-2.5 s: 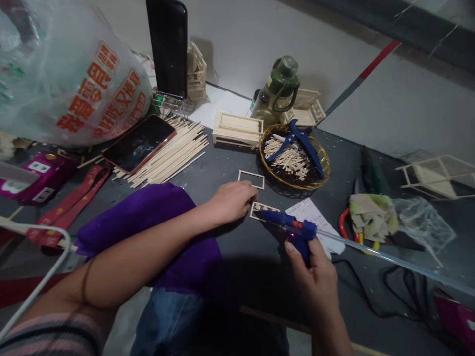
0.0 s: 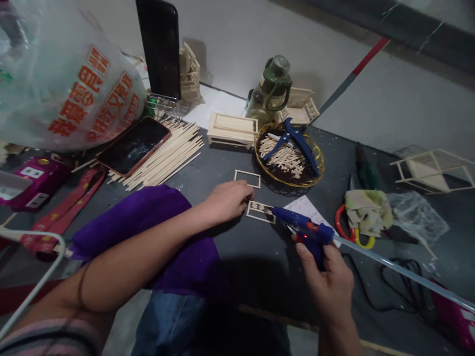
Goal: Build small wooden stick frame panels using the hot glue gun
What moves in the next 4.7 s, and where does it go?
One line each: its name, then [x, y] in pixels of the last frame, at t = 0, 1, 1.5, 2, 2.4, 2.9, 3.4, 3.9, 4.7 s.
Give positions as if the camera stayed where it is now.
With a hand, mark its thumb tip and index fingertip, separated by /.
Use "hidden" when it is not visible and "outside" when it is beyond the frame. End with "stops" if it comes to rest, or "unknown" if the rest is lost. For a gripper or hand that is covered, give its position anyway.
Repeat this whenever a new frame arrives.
blue hot glue gun: [307, 229] [344, 224] [336, 228] [328, 231] [315, 244] [308, 240] [305, 239] stops
left hand: [244, 201]/[250, 204] [253, 183]/[259, 185] [255, 180]/[259, 182] [260, 182]/[264, 184] [272, 183]/[272, 187] [258, 191]/[259, 193] [260, 189]/[262, 192] [259, 194]/[262, 195] [262, 190]/[267, 196]
right hand: [299, 246]/[301, 235] [330, 237]/[329, 231] [326, 237]/[320, 237] [315, 237]/[306, 233] [305, 250]/[302, 247] [297, 244]/[297, 241] stops

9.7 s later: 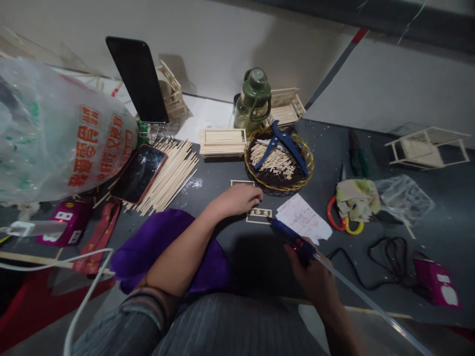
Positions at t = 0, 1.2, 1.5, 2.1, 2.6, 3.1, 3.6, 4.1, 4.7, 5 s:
blue hot glue gun: [295, 239] [285, 238] stops
right hand: [288, 247]/[292, 243] [280, 244]/[283, 238] stops

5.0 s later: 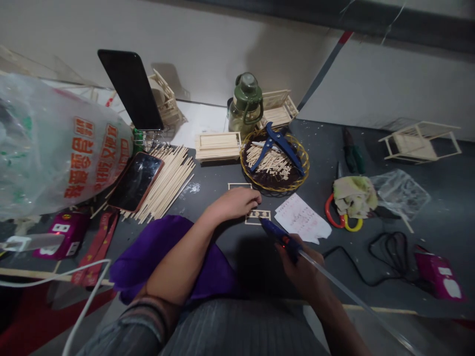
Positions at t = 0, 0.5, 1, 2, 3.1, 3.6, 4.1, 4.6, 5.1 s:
blue hot glue gun: [284, 238] [282, 239] [282, 239] [277, 238] [284, 232] [290, 219] [287, 218] [289, 219] [282, 221]
left hand: [256, 203]/[259, 206] [256, 203]/[260, 206] [256, 204]/[259, 206] [253, 202]/[259, 205] [252, 200]/[258, 203] [245, 210]/[253, 202] [252, 231]/[255, 195] [251, 229]/[256, 193] [251, 227]/[257, 193]
right hand: [279, 244]/[283, 241] [278, 245]/[283, 240] [278, 244]/[283, 240] [271, 243]/[276, 239] [280, 240]/[281, 237] [288, 231]/[286, 230] [284, 228]/[280, 225] [286, 231]/[284, 228] [280, 230]/[276, 224]

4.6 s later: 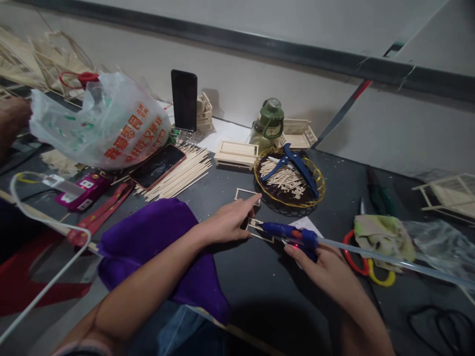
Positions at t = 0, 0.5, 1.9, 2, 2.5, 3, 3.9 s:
blue hot glue gun: [295, 235] [286, 235] stops
right hand: [289, 245]/[287, 246] [282, 242]/[279, 239] [281, 241]/[282, 247] [281, 241]/[282, 248] stops

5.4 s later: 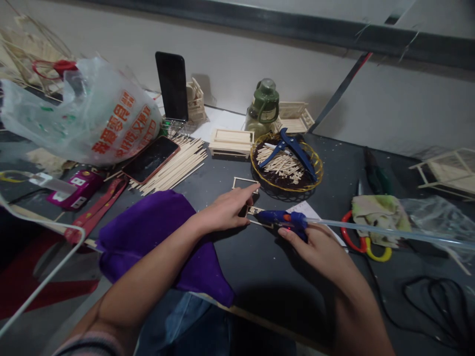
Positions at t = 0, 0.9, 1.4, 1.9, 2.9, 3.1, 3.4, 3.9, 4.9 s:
blue hot glue gun: [286, 220] [294, 216] [302, 212] [335, 219] [313, 214] [300, 209] [289, 205] stops
right hand: [281, 227]/[284, 235] [287, 224]/[285, 222] [295, 222]/[300, 233] [324, 230]/[340, 253] [305, 223]/[306, 237] [292, 218]/[295, 232] [283, 212]/[285, 225] [281, 210]/[286, 225] [280, 211]/[284, 222]

